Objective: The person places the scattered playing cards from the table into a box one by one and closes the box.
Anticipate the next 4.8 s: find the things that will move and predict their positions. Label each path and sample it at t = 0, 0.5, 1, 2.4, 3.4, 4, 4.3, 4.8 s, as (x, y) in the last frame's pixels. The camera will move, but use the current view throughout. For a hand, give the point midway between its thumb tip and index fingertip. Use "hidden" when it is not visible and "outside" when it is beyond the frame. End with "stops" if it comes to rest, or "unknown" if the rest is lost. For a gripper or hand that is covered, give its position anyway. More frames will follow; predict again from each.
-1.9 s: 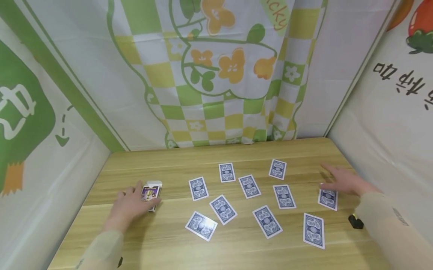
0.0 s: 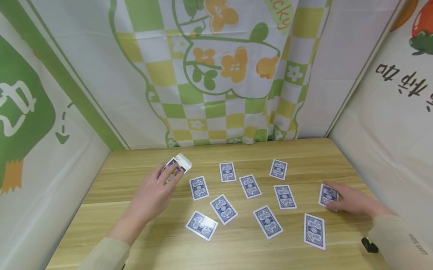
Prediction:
purple and white card box: (174, 170) (188, 167) (194, 166) (194, 167) (193, 167) (194, 167) (196, 167) (198, 167)
blue-backed playing card: (329, 197) (329, 197) (328, 196) (329, 197) (329, 197) (328, 189) (324, 182) (308, 174)
left hand: (174, 178) (187, 178) (190, 177) (191, 177) (190, 177) (190, 177) (192, 176) (194, 176)
right hand: (317, 192) (316, 192) (316, 193) (320, 194) (318, 187) (319, 176) (317, 170) (305, 162)

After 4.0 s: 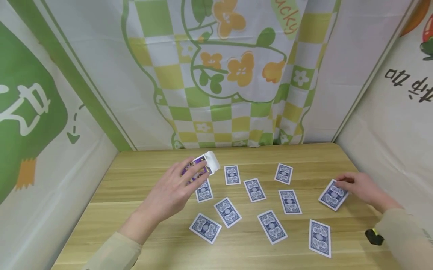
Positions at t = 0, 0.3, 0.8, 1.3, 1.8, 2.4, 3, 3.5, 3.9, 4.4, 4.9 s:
purple and white card box: (199, 169) (200, 169) (203, 169) (208, 168) (215, 168) (225, 170) (229, 173) (230, 173) (231, 174) stops
blue-backed playing card: (334, 195) (330, 188) (313, 179) (297, 173) (280, 167) (268, 164) (261, 166) (260, 169) (260, 171) (258, 174) (256, 174)
left hand: (195, 179) (196, 177) (199, 178) (203, 178) (208, 179) (218, 181) (223, 184) (223, 184) (223, 185) stops
right hand: (325, 182) (323, 175) (311, 167) (298, 163) (285, 159) (275, 158) (268, 159) (267, 163) (266, 165) (262, 168) (260, 168)

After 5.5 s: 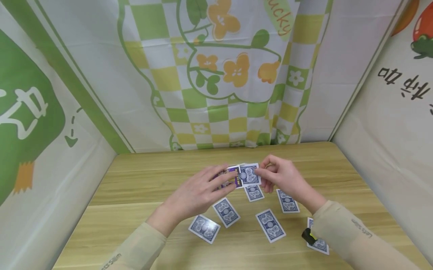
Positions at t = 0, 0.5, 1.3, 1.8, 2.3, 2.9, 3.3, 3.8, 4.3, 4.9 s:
right hand: (250, 171) (248, 174) (245, 178) (244, 178) (241, 180) (253, 177) (270, 180) (275, 193) (276, 197) (279, 198)

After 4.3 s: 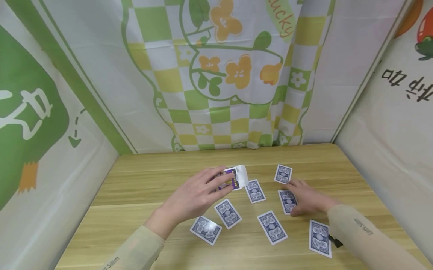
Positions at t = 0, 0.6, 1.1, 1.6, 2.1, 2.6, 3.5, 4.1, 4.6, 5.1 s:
blue-backed playing card: (290, 202) (294, 203) (295, 203) (296, 201) (297, 201) (297, 199) (300, 194) (284, 177) (275, 169) (265, 173)
right hand: (277, 198) (281, 199) (283, 201) (283, 198) (284, 198) (285, 191) (291, 181) (287, 167) (283, 163) (273, 168)

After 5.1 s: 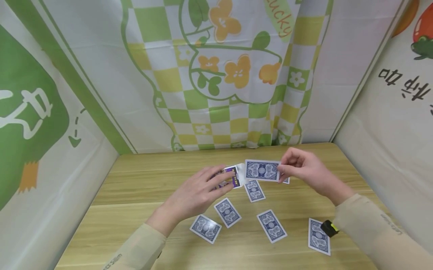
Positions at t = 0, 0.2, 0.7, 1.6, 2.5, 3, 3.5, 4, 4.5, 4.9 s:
blue-backed playing card: (262, 170) (260, 172) (258, 177) (250, 178) (247, 178) (246, 179) (243, 180) hidden hidden hidden
right hand: (272, 167) (270, 169) (267, 173) (256, 173) (249, 179) (246, 180) (243, 181) (244, 182) (262, 188) (277, 199)

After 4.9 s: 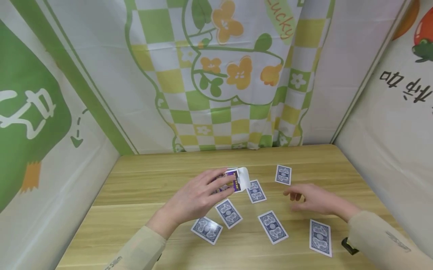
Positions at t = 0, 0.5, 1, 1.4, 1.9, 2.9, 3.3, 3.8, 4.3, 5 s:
blue-backed playing card: (321, 238) (321, 238) (319, 236) (320, 231) (320, 233) (307, 202) (295, 187) (283, 176) (275, 175) (266, 181)
right hand: (278, 200) (297, 219) (303, 228) (304, 224) (304, 222) (301, 191) (296, 179) (290, 173) (281, 172) (273, 178)

